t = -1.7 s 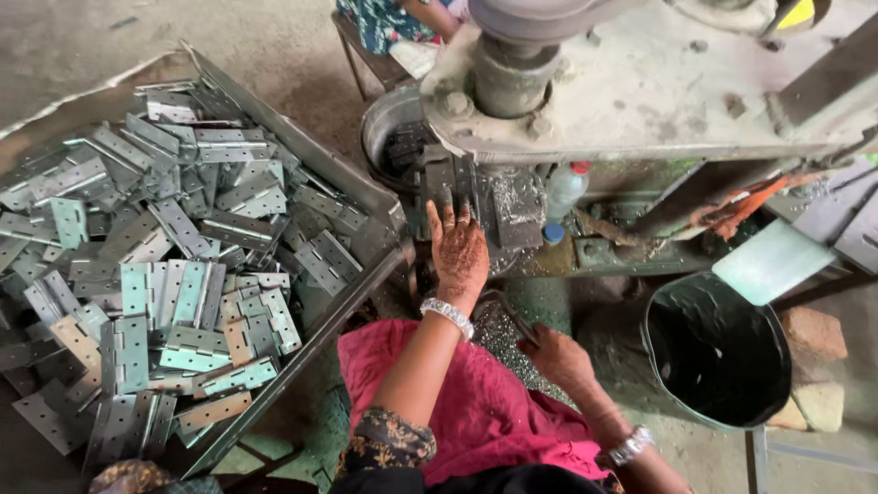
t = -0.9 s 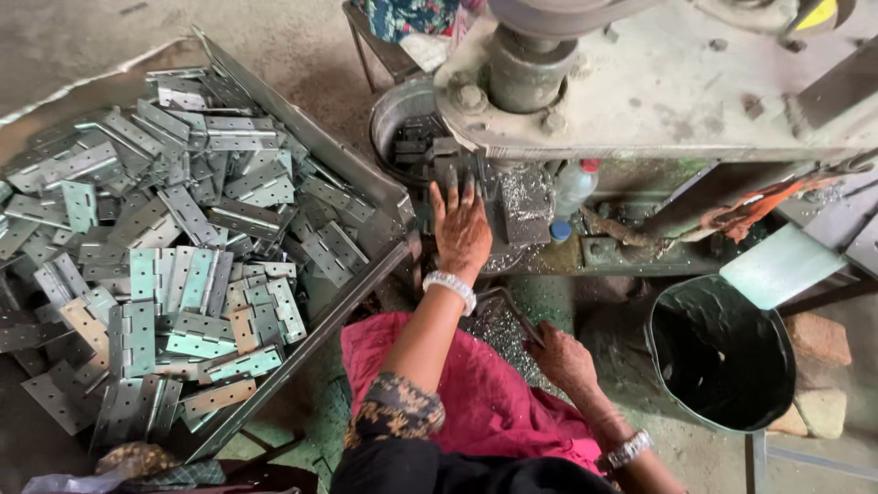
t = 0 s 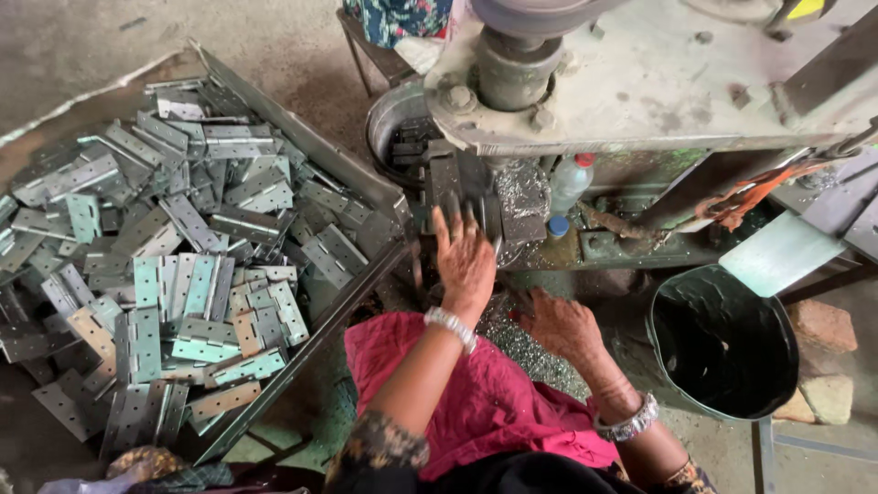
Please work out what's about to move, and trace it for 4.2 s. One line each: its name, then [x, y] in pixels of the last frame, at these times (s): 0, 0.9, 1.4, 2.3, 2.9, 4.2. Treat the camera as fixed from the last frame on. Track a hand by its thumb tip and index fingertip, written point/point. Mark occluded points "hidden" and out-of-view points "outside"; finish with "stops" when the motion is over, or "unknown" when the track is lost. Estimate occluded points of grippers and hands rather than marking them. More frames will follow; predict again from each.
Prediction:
metal lever handle: [517, 298] [523, 317] [524, 301] [526, 303] [525, 307] [532, 316]
steel hinge: [477, 210] [471, 195] [466, 177] [475, 174] stops
steel hinge: [333, 255] [333, 255] [333, 255] [334, 257] [312, 265] [481, 229]
left hand: [498, 242]/[471, 228] [487, 223]/[473, 207] [481, 210]/[471, 190] [327, 253]/[308, 235] [304, 259]/[292, 255] [509, 259]/[492, 239]
right hand: [514, 317]/[537, 299] [524, 329]/[545, 318] [527, 324]/[551, 314] [523, 318]/[541, 306] [520, 321]/[536, 312] [526, 331]/[543, 313]

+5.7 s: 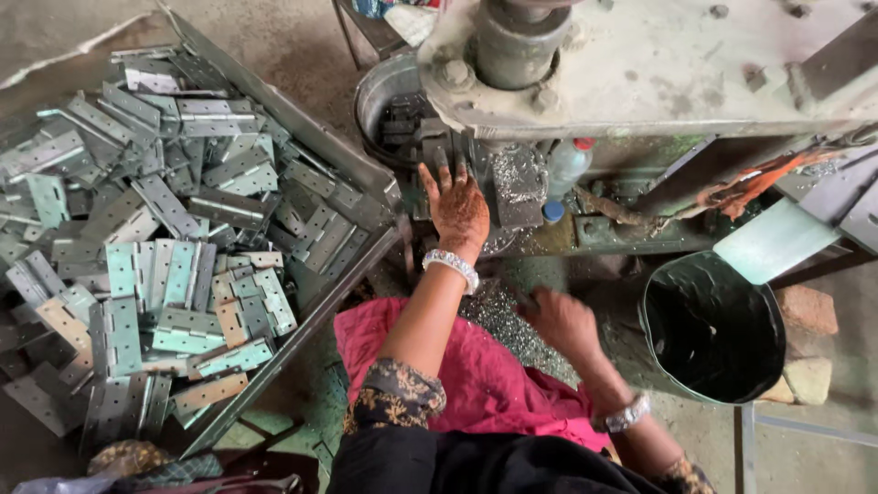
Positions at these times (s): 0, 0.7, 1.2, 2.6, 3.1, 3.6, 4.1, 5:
metal lever handle: [519, 295] [510, 285] [513, 286] [521, 310] [519, 291] [522, 311] [522, 289] [521, 272]
steel hinge: [461, 165] [472, 186] [463, 199] [468, 190] [467, 165] [463, 160] stops
steel hinge: hidden hidden hidden hidden hidden hidden [327, 237] [300, 224]
left hand: [474, 193]/[464, 169] [498, 214]/[491, 191] [495, 227]/[470, 200] [481, 223]/[471, 212] [472, 204]/[465, 192] [476, 191]/[465, 166] [475, 194]/[463, 179] [333, 234]/[314, 220]
right hand: [519, 316]/[539, 306] [517, 292]/[534, 275] [510, 301]/[532, 286] [517, 317]/[537, 312] [518, 314]/[539, 311] [519, 319]/[539, 312] [519, 307]/[542, 300] [534, 262]/[542, 249]

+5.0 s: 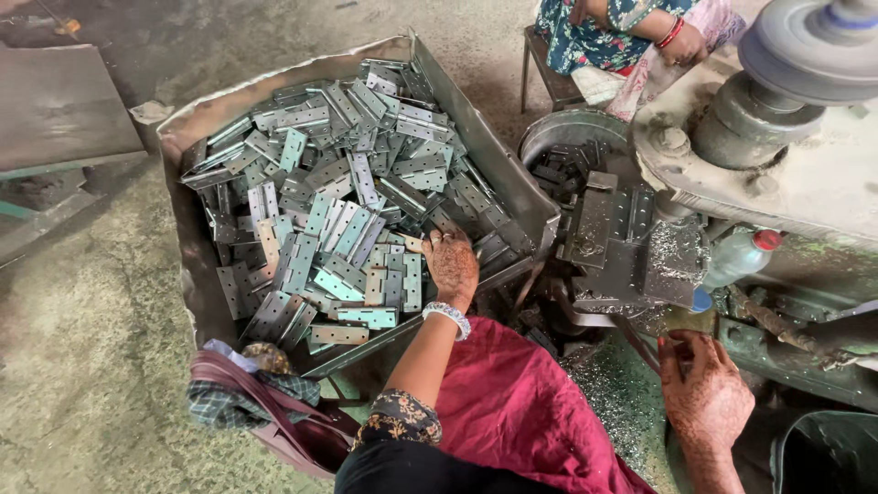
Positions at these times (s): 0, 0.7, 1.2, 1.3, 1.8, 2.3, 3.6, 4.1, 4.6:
metal lever handle: [645, 350] [638, 346] [631, 367] [622, 388] [624, 392] [632, 387] [636, 361] stops
steel hinge: [447, 228] [606, 265] [616, 254] [618, 250] [619, 240] [622, 226] [626, 274] [614, 274] [622, 237]
left hand: [471, 246]/[459, 229] [597, 294]/[606, 274] [629, 286]/[608, 255] [628, 282]/[609, 253] [626, 275]/[617, 247] [624, 267]/[620, 244] [635, 296]/[638, 270] [631, 304]/[609, 267] [636, 276]/[618, 250]
right hand: [665, 345]/[678, 336] [640, 357]/[663, 346] [623, 382]/[649, 377] [614, 398]/[637, 400] [617, 401]/[641, 411] [618, 393]/[645, 401] [631, 381]/[655, 373] [626, 390]/[652, 379] [627, 391]/[654, 382]

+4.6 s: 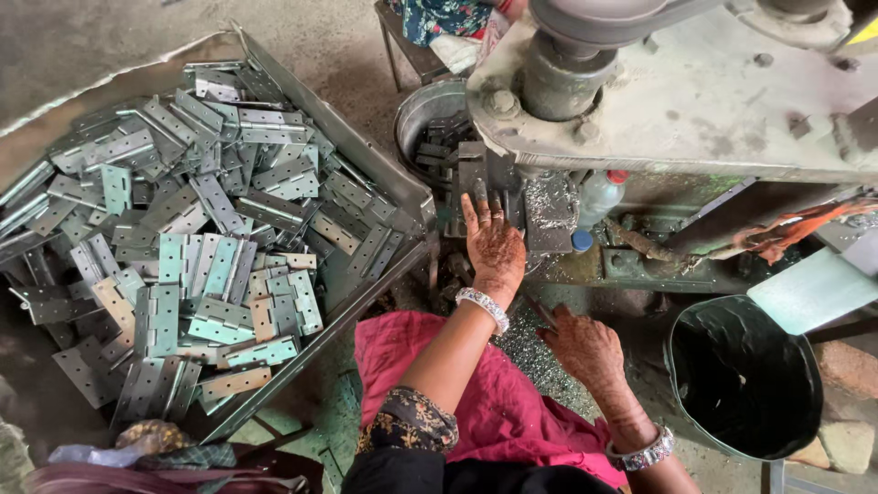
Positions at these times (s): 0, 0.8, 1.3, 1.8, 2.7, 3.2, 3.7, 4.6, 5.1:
metal lever handle: [543, 314] [545, 320] [542, 323] [539, 338] [536, 301] [535, 304] [533, 309] [539, 343] [539, 340]
steel hinge: [499, 200] [500, 206] [500, 190] [493, 182] [512, 204] [512, 204] [512, 204] hidden hidden
steel hinge: [373, 254] [373, 254] [373, 254] [373, 254] [361, 237] [367, 237] [502, 240] [500, 206] [495, 193]
left hand: [523, 233]/[503, 212] [514, 241]/[501, 227] [507, 225]/[498, 212] [505, 211]/[497, 190] [361, 241]/[357, 227] [356, 244]/[356, 226] [515, 268]/[493, 246] [510, 234]/[497, 210] [502, 224]/[494, 203]
right hand: [542, 338]/[562, 322] [539, 331]/[559, 329] [535, 344]/[558, 340] [538, 346]/[555, 343] [524, 307]/[546, 291] [528, 314]/[545, 297] [537, 328]/[554, 317] [532, 341]/[554, 342] [528, 347]/[548, 345]

